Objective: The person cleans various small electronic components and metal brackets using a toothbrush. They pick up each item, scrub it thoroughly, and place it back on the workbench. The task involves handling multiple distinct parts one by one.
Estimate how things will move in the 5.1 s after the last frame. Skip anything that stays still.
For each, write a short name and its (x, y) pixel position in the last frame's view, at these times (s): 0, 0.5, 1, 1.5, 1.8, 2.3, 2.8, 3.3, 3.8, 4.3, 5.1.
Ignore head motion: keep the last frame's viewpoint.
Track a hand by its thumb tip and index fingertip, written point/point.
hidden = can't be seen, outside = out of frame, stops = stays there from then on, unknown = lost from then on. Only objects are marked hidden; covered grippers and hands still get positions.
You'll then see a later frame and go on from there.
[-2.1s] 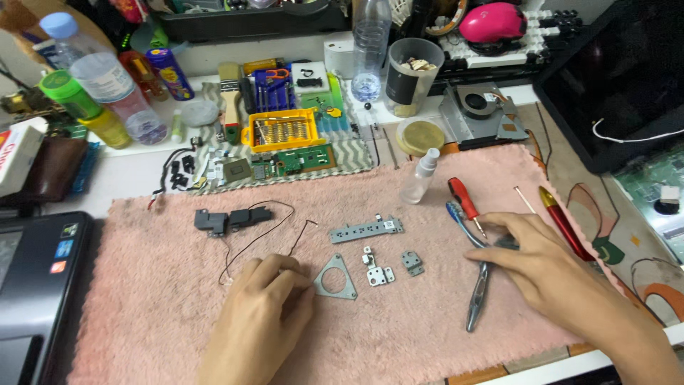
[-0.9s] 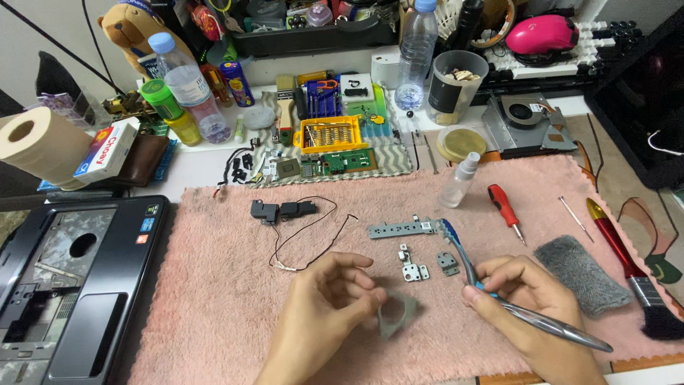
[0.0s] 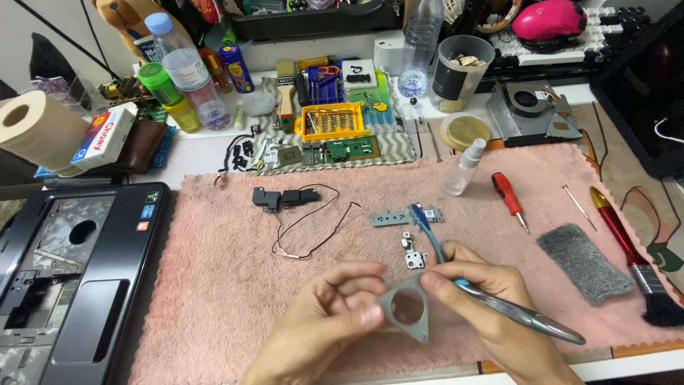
blue and silver toothbrush: (486, 298) (466, 302) (470, 303) (500, 319) (474, 343) (461, 347) (457, 350) (473, 335) (471, 351) (449, 336) (487, 301)
triangular metal bracket: (406, 307) (391, 318) (408, 329) (376, 275) (386, 289) (379, 278) (375, 279) (351, 275) (359, 282) (372, 286) (417, 241)
left hand: (377, 314)/(384, 272) (353, 321)/(412, 272) (380, 351)/(418, 282) (365, 305)/(369, 235) (376, 314)/(378, 248) (374, 316)/(364, 244) (373, 318)/(356, 252) (353, 319)/(329, 244) (358, 323)/(343, 248) (387, 322)/(361, 261) (428, 258)/(406, 218)
right hand: (427, 281)/(423, 293) (414, 289)/(401, 298) (417, 295)/(410, 312) (437, 296)/(432, 280) (412, 311)/(424, 331) (402, 317)/(423, 336) (401, 324)/(428, 342) (421, 305)/(435, 320) (417, 310)/(434, 334) (396, 301)/(416, 320) (438, 274)/(446, 287)

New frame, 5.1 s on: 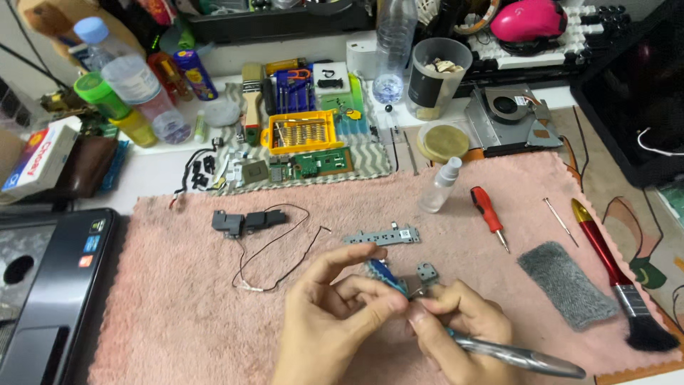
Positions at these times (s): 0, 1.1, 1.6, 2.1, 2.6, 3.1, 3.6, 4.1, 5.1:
blue and silver toothbrush: (465, 342) (494, 343) (526, 299) (545, 299) (549, 300) (554, 303) (558, 376) (526, 367) (473, 371)
triangular metal bracket: (387, 280) (402, 308) (381, 196) (376, 198) stops
small gray metal bracket: (427, 274) (427, 274) (427, 274) (427, 274) (427, 274) (435, 279) (438, 326) (382, 327) (347, 323)
left hand: (399, 302)/(375, 253) (402, 356)/(413, 277) (381, 212)/(372, 193) (411, 289)/(406, 233) (433, 293)/(413, 271) (428, 302)/(431, 278) (434, 357)/(438, 311) (365, 344)/(398, 312) (336, 338)/(353, 308)
right hand: (413, 311)/(421, 325) (437, 336)/(448, 340) (480, 268)/(482, 277) (502, 262)/(506, 273) (503, 261)/(508, 273) (508, 262)/(510, 274) (495, 343)/(496, 326) (456, 335)/(458, 324) (411, 344)/(435, 362)

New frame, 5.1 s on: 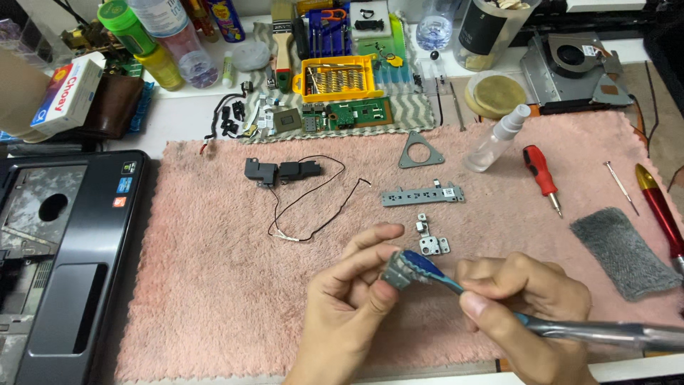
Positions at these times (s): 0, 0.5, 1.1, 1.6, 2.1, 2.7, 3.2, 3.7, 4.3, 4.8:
blue and silver toothbrush: (540, 327) (522, 327) (515, 336) (511, 309) (514, 309) (511, 314) (531, 312) (543, 304) (515, 314) (528, 324)
small gray metal bracket: (399, 273) (395, 267) (389, 257) (378, 249) (390, 254) (397, 261) (397, 259) (404, 245) (396, 246) (398, 265)
left hand: (391, 286)/(403, 258) (392, 283)/(401, 256) (390, 271)/(396, 250) (380, 270)/(383, 239) (400, 276)/(395, 247) (405, 286)/(402, 251) (392, 285)/(402, 247) (392, 263)/(402, 231) (394, 267)/(396, 219) (400, 290)/(401, 241)
right hand: (467, 297)/(492, 316) (449, 294)/(476, 307) (442, 303)/(456, 309) (448, 291)/(468, 306) (453, 293)/(475, 308) (440, 299)/(458, 309) (457, 299)/(476, 302) (474, 273)/(485, 284) (447, 281)/(450, 287) (447, 298)/(470, 311)

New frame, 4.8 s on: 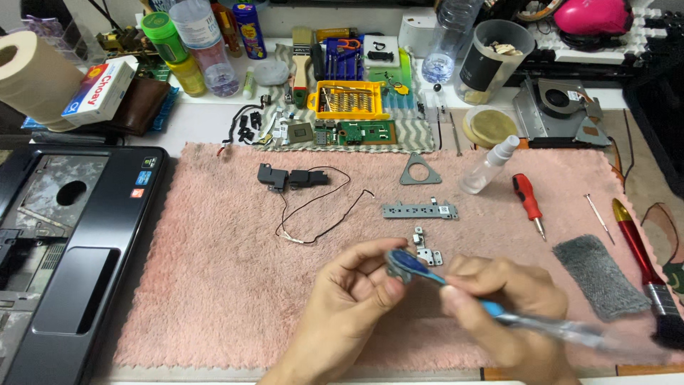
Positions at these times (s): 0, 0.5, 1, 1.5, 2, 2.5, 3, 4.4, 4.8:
blue and silver toothbrush: (513, 319) (510, 317) (567, 285) (567, 284) (565, 284) (569, 316) (562, 341) (543, 282) (540, 296)
small gray metal bracket: (398, 267) (386, 268) (420, 171) (420, 162) (421, 169) stops
silver metal hinge: (425, 250) (425, 250) (425, 250) (425, 250) (425, 250) (446, 280) (442, 324) (445, 329) (433, 292)
left hand: (400, 287)/(402, 245) (389, 278)/(394, 241) (441, 193)/(429, 150) (431, 175)/(434, 135) (438, 280)/(428, 217) (445, 303)/(456, 245) (436, 350)/(445, 285) (445, 338)/(477, 283) (446, 270)/(418, 275)
right hand: (442, 294)/(462, 307) (441, 285)/(451, 287) (519, 246)/(521, 251) (517, 249)/(518, 250) (518, 247)/(521, 251) (504, 302)/(510, 298) (487, 323)/(503, 327) (483, 309)/(489, 310) (473, 309)/(470, 303)

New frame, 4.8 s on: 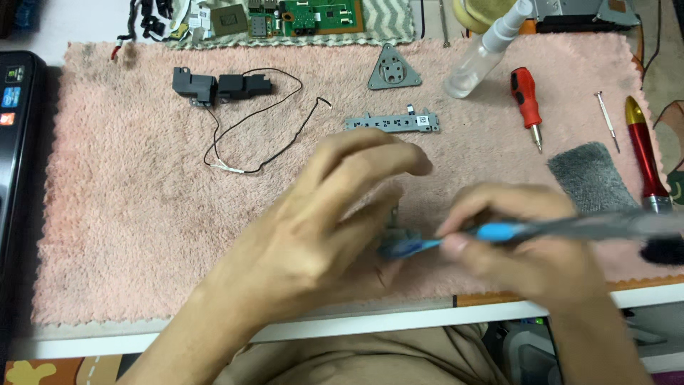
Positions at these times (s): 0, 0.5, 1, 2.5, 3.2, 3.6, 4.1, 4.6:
blue and silver toothbrush: (529, 230) (557, 215) (544, 217) (596, 195) (552, 225) (546, 239) (550, 238) (499, 261)
silver metal hinge: (395, 237) (383, 242) (378, 220) (397, 67) stops
long perforated metal bracket: (391, 123) (391, 123) (391, 123) (428, 115) (441, 243) (424, 259) (398, 267) (365, 273)
left hand: (411, 211)/(375, 217) (400, 269)/(383, 197) (398, 239)/(371, 177) (423, 137)/(419, 130) (449, 331)/(468, 172) (412, 347)/(450, 194) outside/(416, 174) outside/(382, 171)
right hand: (446, 248)/(444, 240) (481, 233)/(473, 228) (471, 218)/(462, 213) (544, 151)/(532, 135) (479, 180)/(482, 210) (482, 201)/(453, 223) (501, 206)/(457, 189) (445, 223)/(437, 203)

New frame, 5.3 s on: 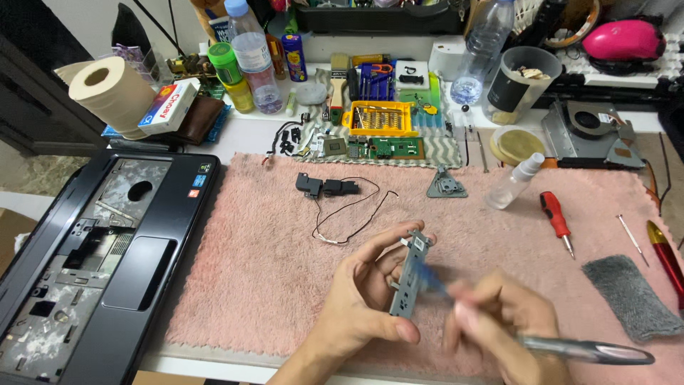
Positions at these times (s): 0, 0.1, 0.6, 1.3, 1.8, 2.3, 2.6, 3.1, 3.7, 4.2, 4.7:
blue and silver toothbrush: (524, 341) (517, 340) (517, 352) (522, 322) (512, 348) (518, 368) (519, 367) (513, 342) (528, 323) (523, 312) (537, 314)
long perforated metal bracket: (409, 276) (409, 277) (408, 276) (414, 286) (417, 287) (420, 293) (418, 283) (420, 287) (421, 302) (406, 292) (402, 272)
left hand: (406, 336)/(414, 229) (404, 341)/(413, 229) (399, 339)/(409, 231) (406, 349)/(417, 233) (404, 350)/(421, 238) (410, 362)/(420, 243) (405, 352)/(417, 238) (414, 355)/(417, 234) (407, 369)/(429, 244) (390, 357)/(411, 236) (394, 327)/(404, 226)
right hand: (458, 313)/(458, 319) (457, 324)/(459, 330) (451, 333)/(463, 346) (458, 289)/(457, 298) (450, 321)/(437, 303) (457, 349)/(444, 330) (455, 351)/(444, 337) (454, 320)/(452, 313) (468, 304)/(465, 297) (471, 285)/(473, 287) (480, 288)/(471, 283)

